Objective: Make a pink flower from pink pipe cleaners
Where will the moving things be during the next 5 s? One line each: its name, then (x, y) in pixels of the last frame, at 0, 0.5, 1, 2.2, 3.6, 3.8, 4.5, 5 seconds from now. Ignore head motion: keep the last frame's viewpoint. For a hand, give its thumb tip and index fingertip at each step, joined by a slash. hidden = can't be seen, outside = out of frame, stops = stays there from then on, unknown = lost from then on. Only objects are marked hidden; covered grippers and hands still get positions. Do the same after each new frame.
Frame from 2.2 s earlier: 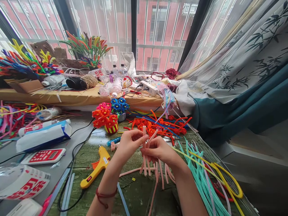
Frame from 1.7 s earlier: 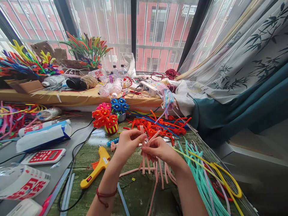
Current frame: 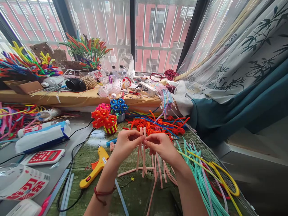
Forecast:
bunch of pink pipe cleaners: (142, 151) (136, 150) (136, 153) (142, 152) (146, 155) (146, 155) (146, 153) (147, 160)
left hand: (147, 137)/(145, 142) (144, 138)/(141, 144) (145, 139)/(141, 145) (147, 137)/(144, 142) (151, 142)/(147, 148) (153, 143)/(147, 149) (151, 137)/(147, 144) (150, 138)/(146, 147)
right hand: (142, 141)/(142, 145) (149, 140)/(151, 145) (157, 136)/(158, 142) (140, 144)/(142, 146) (146, 149)/(144, 153) (147, 148)/(144, 153) (140, 146)/(142, 152) (140, 149)/(143, 158)

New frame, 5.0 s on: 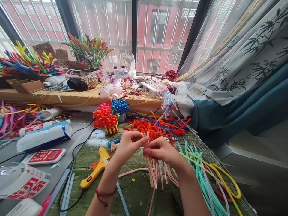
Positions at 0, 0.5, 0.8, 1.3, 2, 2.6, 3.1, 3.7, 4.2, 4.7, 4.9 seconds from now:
bunch of pink pipe cleaners: (149, 160) (149, 162) (149, 162) (150, 165) (151, 159) (152, 159) (153, 160) (152, 160) (153, 160) (145, 157) (144, 155)
left hand: (152, 139)/(148, 147) (151, 141)/(144, 150) (152, 141)/(145, 151) (153, 145)/(147, 151) (145, 133)/(143, 146) (147, 135)/(146, 144) (150, 137)/(147, 146) (149, 139)/(148, 146) (151, 141)/(147, 147) (148, 136)/(142, 144) (145, 135)/(141, 144)
right hand: (142, 150)/(144, 159) (145, 156)/(150, 164) (146, 157)/(152, 165) (148, 159)/(153, 166) (141, 143)/(141, 150) (144, 141)/(143, 149) (143, 142)/(142, 150) (143, 143)/(142, 150) (143, 143)/(143, 152) (138, 155)/(145, 162) (139, 159)/(144, 163)

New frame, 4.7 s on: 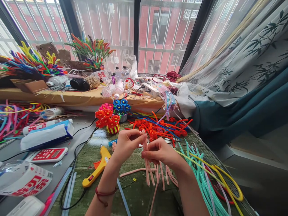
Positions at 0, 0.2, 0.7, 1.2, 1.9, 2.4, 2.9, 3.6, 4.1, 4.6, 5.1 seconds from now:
bunch of pink pipe cleaners: (147, 157) (146, 155) (142, 153) (146, 151) (149, 152) (149, 151) (146, 169) (156, 199) (155, 203) (154, 200) (152, 198)
left hand: (150, 136)/(144, 144) (147, 135)/(143, 143) (144, 132)/(139, 141) (152, 137)/(146, 143) (153, 139)/(150, 145) (150, 137)/(152, 139) (147, 152)/(152, 153) (149, 191)/(158, 181) (150, 196)/(157, 186) (144, 192)/(158, 184) (153, 179)/(150, 189)
right hand: (140, 155)/(147, 162) (141, 159)/(146, 163) (138, 165)/(145, 168) (140, 159)/(147, 164) (145, 155)/(150, 163) (145, 153)/(148, 162) (141, 179)/(145, 188) (152, 200)/(159, 204) (151, 204)/(158, 210) (152, 202)/(158, 208) (150, 203)/(152, 211)

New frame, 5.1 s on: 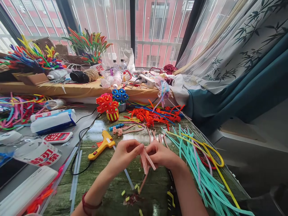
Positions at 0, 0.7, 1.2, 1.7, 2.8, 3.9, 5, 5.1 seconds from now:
bunch of pink pipe cleaners: (145, 160) (144, 161) (141, 158) (139, 149) (136, 143) (139, 154) stops
left hand: (146, 145)/(144, 154) (144, 148)/(143, 156) (142, 145)/(140, 154) (137, 140)/(137, 144) (131, 136)/(130, 147) (136, 141)/(132, 156) (139, 144)/(134, 152) (139, 144)/(134, 152)
right hand: (143, 163)/(145, 169) (141, 163)/(141, 172) (140, 158)/(138, 166) (137, 157)/(136, 158) (138, 144)/(135, 152) (137, 150)/(139, 161) (137, 147)/(141, 158) (137, 147)/(141, 158)

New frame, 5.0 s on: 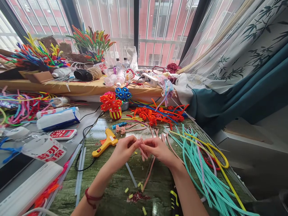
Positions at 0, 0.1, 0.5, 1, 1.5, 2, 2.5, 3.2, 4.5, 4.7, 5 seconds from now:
bunch of pink pipe cleaners: (142, 151) (142, 151) (141, 152) (143, 150) (143, 152) (142, 152) (142, 152) (140, 152) (136, 140) (136, 139) (133, 147)
left hand: (143, 142)/(137, 150) (142, 142)/(137, 150) (143, 141)/(137, 151) (145, 142)/(140, 146) (145, 143)/(141, 147) (144, 144)/(141, 148) (143, 142)/(142, 146) (142, 142)/(138, 149) (133, 132)/(131, 141) (133, 132)/(129, 141) (134, 134)/(129, 136)
right hand: (141, 145)/(144, 156) (141, 146)/(145, 156) (140, 146)/(141, 153) (141, 145)/(143, 154) (141, 147)/(143, 156) (140, 147)/(144, 158) (140, 146)/(142, 158) (140, 148)/(144, 157) (139, 142)/(139, 145) (141, 139)/(143, 148) (143, 138)/(144, 147)

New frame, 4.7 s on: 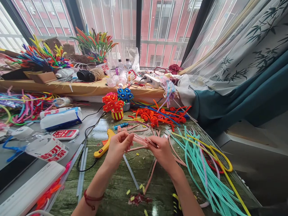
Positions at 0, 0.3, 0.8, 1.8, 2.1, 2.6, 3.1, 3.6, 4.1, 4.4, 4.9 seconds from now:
bunch of pink pipe cleaners: (139, 140) (135, 148) (137, 146) (137, 148) (136, 147) (132, 143) (133, 144) (132, 148) (134, 148) (134, 147) (140, 160)
single pink pipe cleaner: hidden (145, 138) (146, 142) (146, 142) (145, 141) (143, 140) (143, 141) (144, 145) (144, 146) (143, 144) (151, 135)
left hand: (135, 133)/(132, 142) (137, 136)/(132, 137) (137, 135)/(137, 136) (137, 136)/(138, 138) (135, 135)/(136, 141) (133, 132)/(135, 138) (134, 132)/(135, 139) (136, 134)/(138, 138) (135, 135)/(136, 139) (134, 134)/(135, 139) (144, 147)/(141, 153)
right hand: (143, 140)/(146, 150) (145, 139)/(146, 148) (143, 141)/(143, 148) (145, 142)/(143, 146) (143, 142)/(145, 148) (145, 139)/(144, 146) (145, 141)/(141, 149) (147, 146)/(146, 155) (145, 143)/(143, 153) (146, 138)/(139, 144) (151, 134)/(146, 131)

